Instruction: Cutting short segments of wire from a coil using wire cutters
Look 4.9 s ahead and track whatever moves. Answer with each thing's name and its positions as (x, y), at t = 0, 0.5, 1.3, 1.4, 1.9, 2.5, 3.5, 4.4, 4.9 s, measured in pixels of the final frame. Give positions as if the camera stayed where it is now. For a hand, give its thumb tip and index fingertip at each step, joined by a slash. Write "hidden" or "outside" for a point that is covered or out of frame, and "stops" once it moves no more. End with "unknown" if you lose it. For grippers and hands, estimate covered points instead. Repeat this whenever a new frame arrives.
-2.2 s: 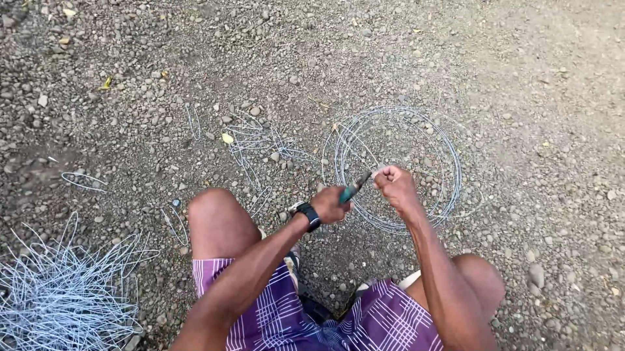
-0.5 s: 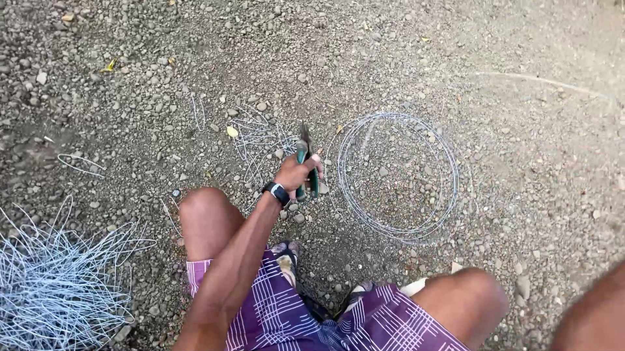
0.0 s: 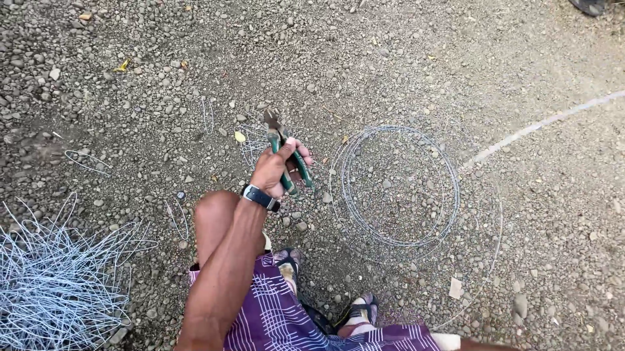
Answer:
green-handled wire cutters: (284, 149) (292, 146) (304, 158) (304, 162) (305, 191) (300, 196) (325, 184) (333, 201) (338, 208)
coil of silver wire: hidden (401, 191) (403, 191) (403, 191) (406, 188) (410, 185) (401, 180) (412, 181) (406, 181)
left hand: (292, 138)/(298, 143) (301, 141)/(306, 142) (311, 153)/(316, 154) (312, 156)/(315, 158) (314, 182)/(318, 189) (310, 190)/(314, 195) (336, 179)/(338, 183) (341, 208)/(336, 215) (340, 224)/(333, 225)

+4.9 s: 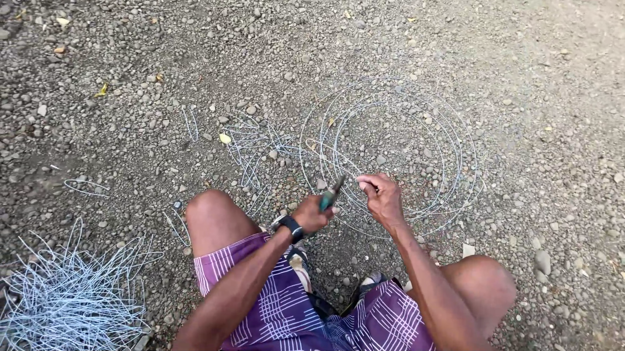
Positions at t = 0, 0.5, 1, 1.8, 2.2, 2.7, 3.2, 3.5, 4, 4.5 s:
green-handled wire cutters: (330, 196) (331, 198) (329, 201) (304, 195) (319, 196) (292, 186) (324, 201) (294, 184) (329, 204) (331, 206)
left hand: (335, 212)/(329, 214) (337, 212)/(325, 216) (334, 218)/(325, 223) (318, 201)/(317, 205) (333, 197)/(332, 201) (306, 180)/(309, 185) (335, 212)/(331, 216) (312, 181)/(314, 189) (330, 223)/(324, 223) (334, 223)/(325, 224)
right hand: (362, 184)/(358, 179) (351, 186)/(348, 183) (351, 191)/(348, 191) (349, 189)/(340, 180) (335, 189)/(328, 178) (354, 219)/(354, 227) (366, 197)/(382, 187) (380, 186)/(379, 182) (362, 190)/(354, 183) (358, 194)/(350, 188)

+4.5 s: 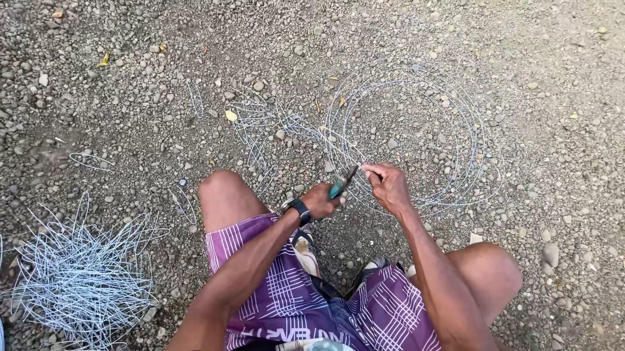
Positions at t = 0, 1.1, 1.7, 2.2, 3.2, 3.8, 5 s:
green-handled wire cutters: (341, 185) (314, 160) (308, 161) (320, 160) (306, 152) (346, 179) (326, 170)
coil of silver wire: (410, 142) (399, 139) (398, 138) (404, 139) (397, 130) (403, 138) (389, 132)
left hand: (343, 202)/(334, 203) (310, 176)/(306, 166) (321, 167)/(318, 164) (331, 158)/(333, 162) (320, 156)/(322, 161) (347, 194)/(339, 191) (330, 190)/(321, 190)
right hand: (371, 174)/(363, 168) (369, 181)/(367, 177) (361, 169)/(356, 151) (351, 183)/(353, 184) (395, 166)/(392, 163) (370, 170)/(367, 164) (374, 185)/(371, 182)

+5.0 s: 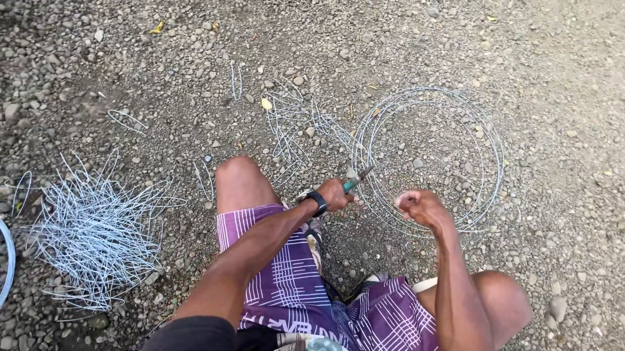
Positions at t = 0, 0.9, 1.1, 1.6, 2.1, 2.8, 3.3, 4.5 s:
green-handled wire cutters: (353, 181) (344, 160) (339, 158) (365, 180) (356, 169) (348, 166) (376, 199) (372, 197)
coil of silver wire: (428, 158) (434, 166) (437, 165) (444, 168) (441, 168) (437, 163) (442, 175) (438, 172)
left hand: (353, 202)/(344, 199) (342, 172)/(343, 175) (356, 170)/(346, 170) (379, 184)/(377, 187) (368, 172)/(366, 178) (361, 176)/(358, 182) (374, 218)/(366, 214) (375, 212)/(365, 217)
right hand: (401, 205)/(398, 202) (413, 200)/(408, 194) (406, 195)/(408, 176) (383, 189)/(393, 167) (415, 206)/(422, 208) (439, 197)/(436, 193) (412, 190)/(411, 185) (400, 192)/(394, 189)

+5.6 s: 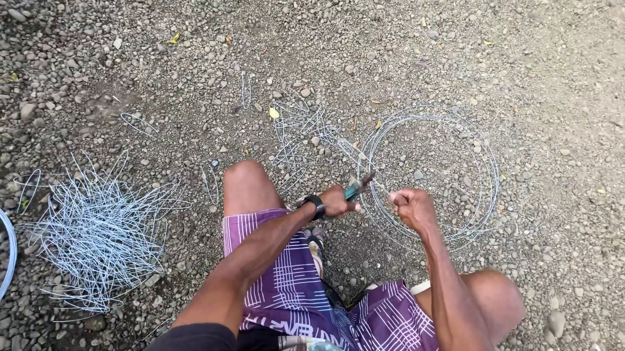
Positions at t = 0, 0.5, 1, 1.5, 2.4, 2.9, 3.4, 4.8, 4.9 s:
green-handled wire cutters: (356, 187) (350, 164) (346, 182) (369, 190) (353, 180) (378, 196) (368, 199) (355, 185) (357, 185)
coil of silver wire: (432, 180) (432, 179) (434, 180) (438, 178) (433, 179) (447, 173) (433, 183) (434, 191) (438, 190)
left hand: (355, 208)/(344, 209) (349, 192)/(343, 186) (358, 188)/(356, 189) (385, 193)/(382, 195) (364, 180)/(364, 186) (393, 205)/(385, 210) (364, 216)/(359, 212) (343, 204)/(346, 195) (342, 204)/(350, 193)
right hand: (394, 201)/(388, 200) (406, 199)/(397, 195) (405, 182)/(401, 177) (387, 177)/(382, 172) (406, 211)/(430, 206) (415, 210)/(444, 198) (415, 198)/(413, 196) (390, 194)/(384, 199) (392, 194)/(383, 201)

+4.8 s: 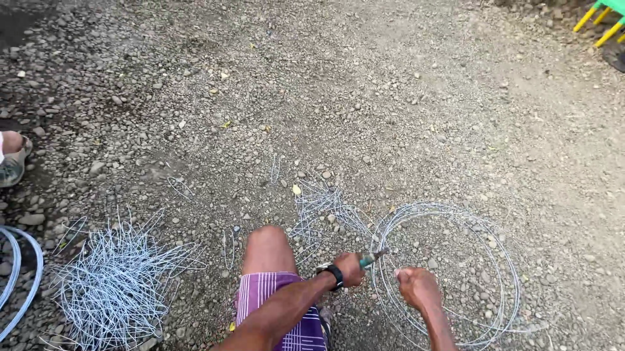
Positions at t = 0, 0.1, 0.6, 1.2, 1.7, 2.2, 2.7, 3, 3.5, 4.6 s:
green-handled wire cutters: (369, 258) (371, 259) (377, 257) (372, 255) (386, 267) (383, 257) (375, 247) (379, 253) (392, 277) (391, 280)
coil of silver wire: (447, 275) (452, 274) (447, 272) (446, 268) (447, 261) (444, 256) (447, 256) (447, 258) (453, 255) (450, 261)
left hand: (356, 276)/(359, 268) (356, 277)/(363, 267) (360, 262)/(377, 257) (385, 264)/(385, 266) (405, 265)/(401, 270) (399, 257)/(396, 262) (388, 244)/(391, 250) (388, 251)/(389, 258) (403, 292)/(395, 297) (391, 294)/(385, 286)
right hand: (404, 273)/(397, 277) (405, 272)/(396, 279) (410, 277)/(401, 281) (425, 257)/(419, 251) (404, 248)/(401, 246) (404, 255)/(403, 250) (418, 294)/(420, 315) (434, 297)/(446, 302) (438, 294)/(459, 284) (420, 272)/(416, 268)

